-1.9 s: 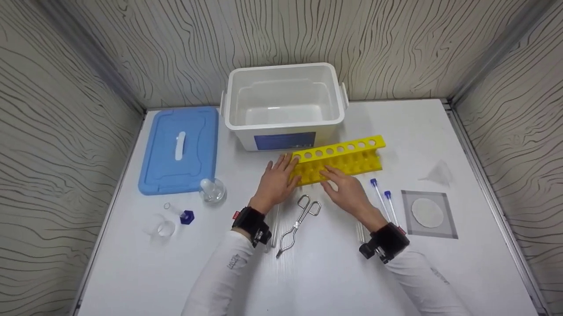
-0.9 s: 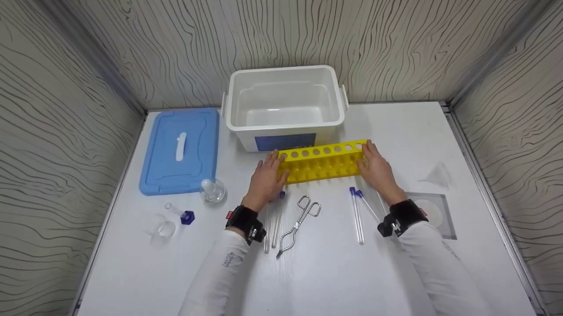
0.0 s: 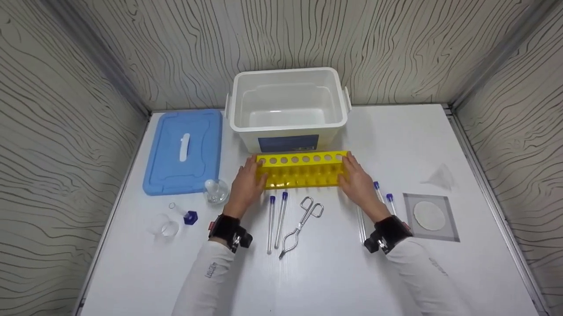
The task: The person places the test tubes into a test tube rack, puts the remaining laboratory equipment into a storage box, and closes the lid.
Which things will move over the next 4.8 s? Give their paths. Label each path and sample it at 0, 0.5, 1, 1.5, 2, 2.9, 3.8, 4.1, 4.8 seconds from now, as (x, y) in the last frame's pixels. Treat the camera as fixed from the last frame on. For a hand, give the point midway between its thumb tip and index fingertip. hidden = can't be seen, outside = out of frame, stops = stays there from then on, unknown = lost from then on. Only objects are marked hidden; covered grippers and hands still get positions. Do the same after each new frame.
blue-capped test tube: (271, 225) (271, 225) (271, 225) (271, 225) (271, 225) (271, 225) (268, 223) (266, 223) (260, 212)
left hand: (271, 174) (260, 166) (261, 167) (260, 171) (258, 172) (277, 207) (280, 212) (279, 210) (278, 198)
right hand: (348, 172) (357, 161) (354, 164) stops

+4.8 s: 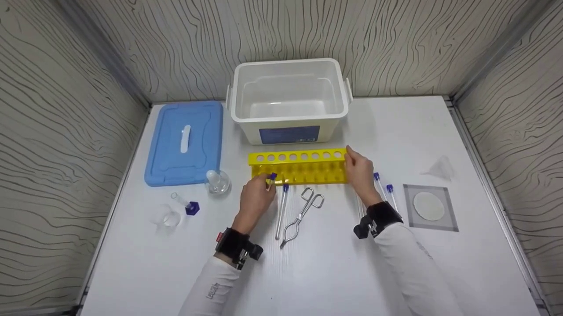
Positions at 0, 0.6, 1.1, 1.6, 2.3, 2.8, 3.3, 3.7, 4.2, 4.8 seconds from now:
blue-capped test tube: (261, 203) (263, 169) (261, 143) (258, 148) (260, 159) stops
left hand: (279, 189) (273, 156) (267, 136) (264, 138) (267, 151) (267, 155) (267, 156) (265, 155) (282, 181) (290, 203)

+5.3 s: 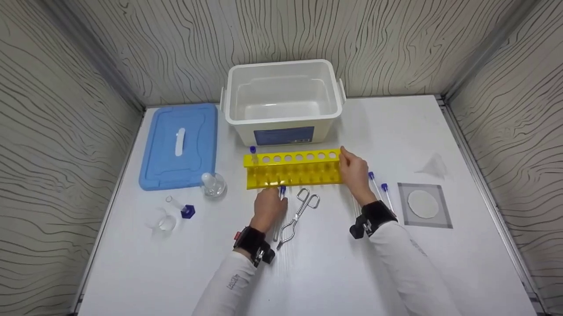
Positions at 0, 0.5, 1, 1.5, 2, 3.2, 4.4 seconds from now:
blue-capped test tube: (279, 213) (278, 213) (274, 212) (275, 202) (273, 174) (267, 158) (267, 164)
left hand: (290, 206) (288, 206) (290, 202) (296, 193) (291, 165) (276, 149) (273, 159)

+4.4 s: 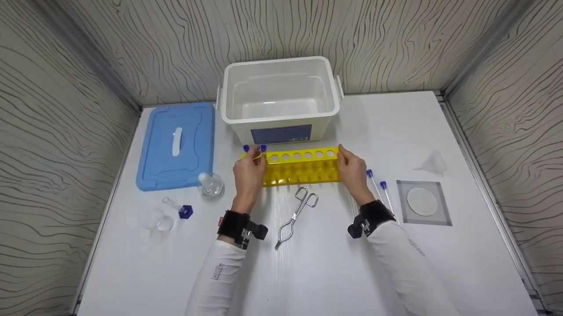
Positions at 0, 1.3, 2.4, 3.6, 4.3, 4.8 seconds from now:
left hand: (270, 158) (253, 175) (262, 185) stops
right hand: (345, 157) (345, 157) (345, 157) (359, 174) (356, 199) (357, 202)

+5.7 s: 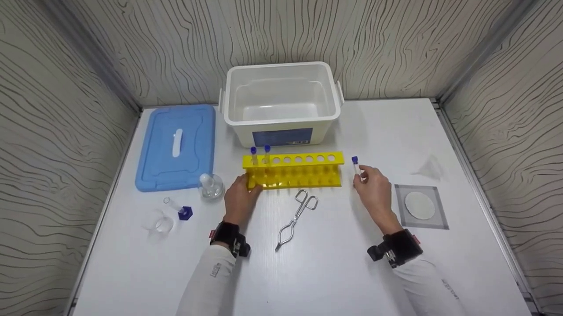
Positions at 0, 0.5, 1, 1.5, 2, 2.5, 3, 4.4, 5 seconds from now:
blue-capped test tube: (362, 184) (354, 162) (336, 146) (304, 145) (287, 150) (279, 157) (276, 163) stops
right hand: (364, 178) (362, 157) (345, 146) (316, 144) (299, 149) (290, 154) (285, 160) (304, 158) (345, 155)

